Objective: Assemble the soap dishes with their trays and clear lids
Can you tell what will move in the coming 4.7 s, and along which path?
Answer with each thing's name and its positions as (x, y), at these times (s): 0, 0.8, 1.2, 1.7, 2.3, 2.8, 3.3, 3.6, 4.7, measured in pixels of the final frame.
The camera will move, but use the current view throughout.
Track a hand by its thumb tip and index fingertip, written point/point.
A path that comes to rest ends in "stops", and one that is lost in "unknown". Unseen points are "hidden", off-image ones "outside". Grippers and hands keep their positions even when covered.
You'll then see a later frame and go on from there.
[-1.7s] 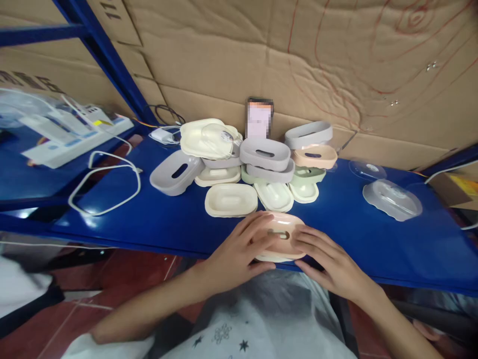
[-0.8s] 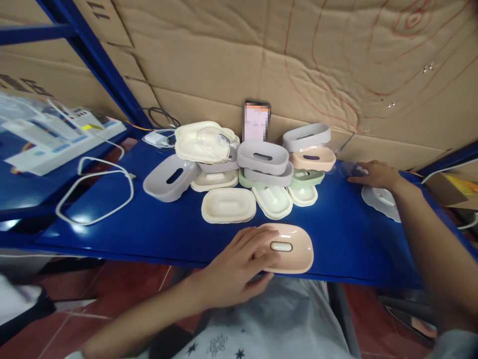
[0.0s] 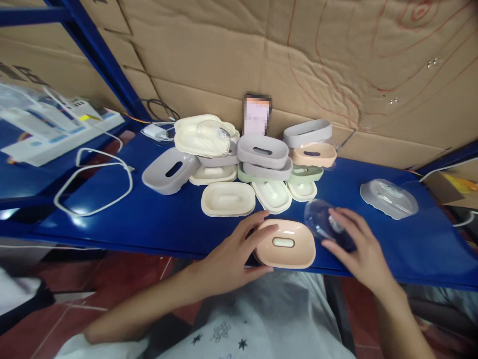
peach soap dish: (285, 243) (307, 240) (350, 191) stops
cream tray: (283, 242) (307, 239) (325, 218) (349, 192) stops
clear lid with sticker: (329, 223) (309, 236) (352, 188) stops
cream tray: (228, 199) (228, 199) (245, 215) (266, 239) (268, 236) (269, 259) (266, 236) stops
gray soap dish: (262, 152) (262, 152) (262, 152) (262, 151) (270, 237) (268, 234) (267, 236) stops
clear lid with sticker: (214, 136) (214, 136) (214, 136) (214, 136) (214, 136) (214, 136) (214, 136) (214, 137) (271, 231)
left hand: (267, 265)/(278, 229) (259, 248)/(263, 220) (248, 236)/(251, 231) (259, 260)/(271, 252) (261, 264)/(268, 244) (260, 258)/(267, 238) (257, 260)/(271, 241) (253, 257)/(267, 245) (257, 259)/(258, 208)
right hand: (326, 239)/(332, 211) (311, 261)/(312, 229) (336, 211)/(332, 187) (275, 166)/(274, 160) (288, 263)/(278, 255) (290, 258)/(278, 251) (281, 269)/(273, 253) (223, 166)/(217, 130) (280, 262)/(275, 233)

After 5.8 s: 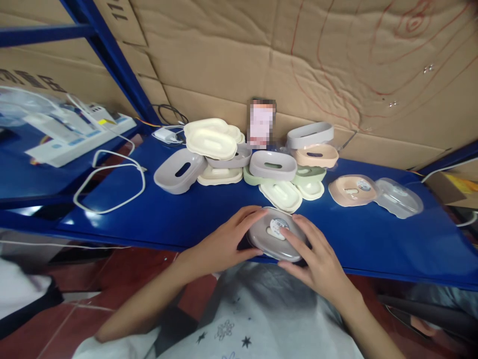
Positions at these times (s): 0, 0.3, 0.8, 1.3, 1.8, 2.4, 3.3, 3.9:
cream tray: (275, 233) (318, 240) (371, 220) (371, 220) (371, 220) (371, 220) (371, 220) hidden
gray soap dish: (277, 235) (319, 241) (375, 218) stops
clear lid with sticker: (279, 229) (322, 236) (380, 213) stops
gray soap dish: (273, 166) (273, 166) (273, 166) (271, 178) (269, 230) (268, 227) (273, 215) (276, 235)
cream tray: (281, 194) (281, 194) (281, 194) (281, 194) (280, 194) (283, 196) (273, 216) (274, 233)
left hand: (264, 254)/(272, 211) (262, 258)/(272, 218) (261, 256)/(273, 231) (258, 237)/(264, 214) (263, 249)/(265, 244) (262, 246)/(267, 242) (262, 237)/(272, 223) (265, 254)/(269, 245)
right hand: (284, 261)/(282, 232) (331, 264)/(330, 237) (316, 217)/(312, 195) (281, 199)/(275, 189) (295, 214)/(286, 206) (297, 219)/(288, 212) (289, 240)/(283, 221) (332, 157)/(325, 152)

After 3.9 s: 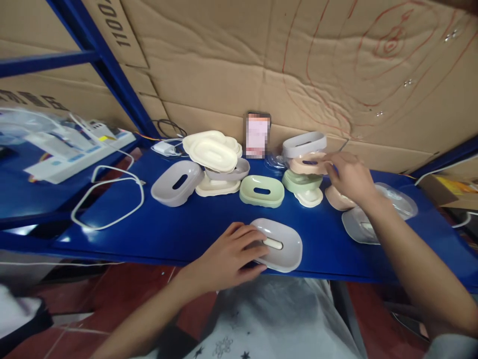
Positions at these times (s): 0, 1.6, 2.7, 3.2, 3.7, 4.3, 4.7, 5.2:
gray soap dish: (275, 244) (275, 244) (271, 239) (304, 242) (426, 251) (411, 231) stops
cream tray: (273, 243) (273, 243) (294, 241) (305, 240) hidden hidden hidden hidden
clear lid with sticker: hidden hidden (272, 234) (308, 236) (426, 246) (413, 225) stops
clear lid with sticker: hidden (305, 155) (305, 155) (305, 155) (305, 155) (305, 155) (315, 145) (296, 226)
left hand: (264, 264)/(268, 255) (264, 266)/(270, 255) (262, 259)/(269, 225) (263, 267)/(271, 224) (261, 258)/(271, 237) (262, 259)/(271, 239) (261, 260)/(272, 238) (257, 239)/(262, 209)

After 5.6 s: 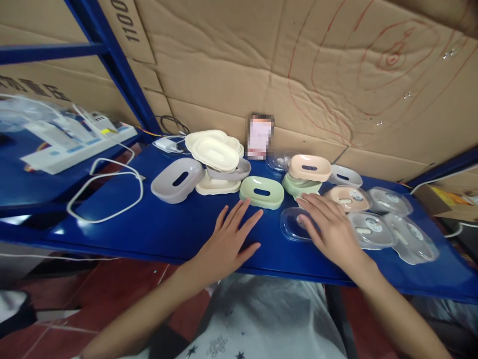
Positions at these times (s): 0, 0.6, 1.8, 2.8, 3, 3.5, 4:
clear lid with sticker: (296, 223) (296, 223) (296, 223) (296, 223) (296, 223) (296, 223) (309, 215)
green soap dish: (261, 192) (261, 192) (261, 192) (261, 194) (265, 203) (266, 235) (267, 232)
green soap dish: (301, 185) (297, 182) (299, 176) (299, 186) stops
cream tray: (307, 200) (307, 200) (301, 189) (262, 241) (262, 238) (267, 236) (266, 232)
left hand: (256, 241)/(263, 213) (256, 244)/(263, 224) (262, 264)/(273, 246) (252, 262)/(259, 259) (253, 255)/(266, 246) (262, 264)/(269, 248) (256, 253)/(266, 230)
right hand: (304, 217)/(298, 200) (306, 177)/(303, 176) (316, 190)/(315, 196) (276, 213)/(267, 202) (282, 222)/(274, 215) (285, 258)/(276, 247) (314, 234)/(312, 218)

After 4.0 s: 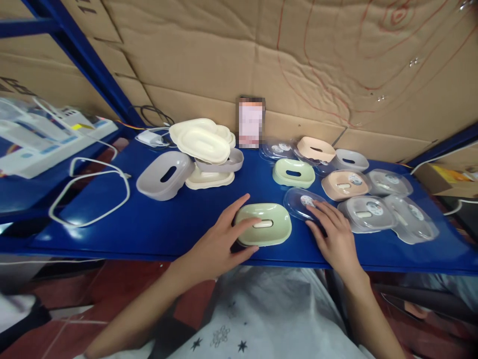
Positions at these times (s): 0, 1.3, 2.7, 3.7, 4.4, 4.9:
clear lid with sticker: (305, 203) (268, 233) (411, 188) stops
green soap dish: (263, 224) (268, 238) (407, 192) stops
green soap dish: (294, 174) (294, 174) (294, 174) (294, 174) (290, 196) (316, 210)
clear lid with sticker: (288, 153) (288, 153) (291, 152) (248, 212) (242, 211) (242, 211)
cream tray: (203, 143) (203, 143) (203, 143) (203, 143) (202, 142) (241, 163)
left hand: (253, 246)/(262, 222) (258, 262)/(263, 215) (256, 256)/(267, 236) (253, 233)/(259, 212) (186, 176)/(191, 156) (228, 188)/(232, 185)
right hand: (312, 223)/(310, 206) (277, 258)/(271, 231) (306, 163)/(307, 160) (287, 195)/(284, 199) (294, 214)/(286, 204) (317, 231)/(314, 215)

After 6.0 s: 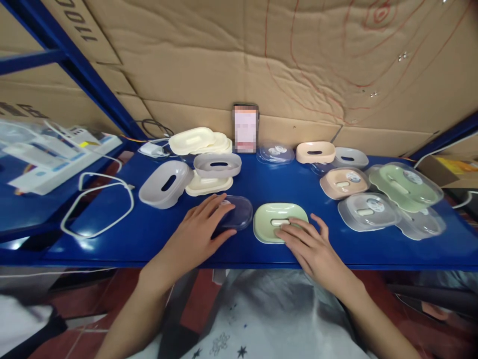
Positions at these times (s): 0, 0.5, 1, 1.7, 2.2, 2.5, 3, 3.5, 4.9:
peach soap dish: (315, 153) (315, 153) (315, 153) (315, 153) (313, 151) (296, 173) (264, 198) (264, 198) (252, 208)
green soap dish: (280, 222) (277, 219) (271, 218) (283, 206) (236, 198) (224, 208) (193, 210) (185, 207) (186, 207)
clear lid with sticker: (231, 211) (279, 213) (271, 212) (282, 201) (233, 193) (223, 202) (190, 204) (184, 200) (185, 200)
cream tray: (279, 222) hidden hidden (282, 206) stops
cream tray: (209, 184) (209, 184) (209, 184) (209, 184) (209, 184) (209, 184) (205, 183) (217, 184) (246, 230)
left hand: (234, 226)/(235, 205) (280, 240)/(278, 213) (267, 238)/(272, 217) (266, 236)/(276, 220) (247, 219)/(255, 215) (248, 216)/(243, 214) (211, 223)/(217, 218) (208, 223)/(220, 216) (252, 232)/(254, 203)
right hand: (293, 243)/(274, 234) (289, 239)/(288, 210) (291, 236)/(284, 213) (309, 208)/(307, 178) (322, 157)/(321, 154) (306, 182)/(305, 180) (227, 191)/(225, 184) (239, 188)/(239, 188) (264, 230)/(243, 225)

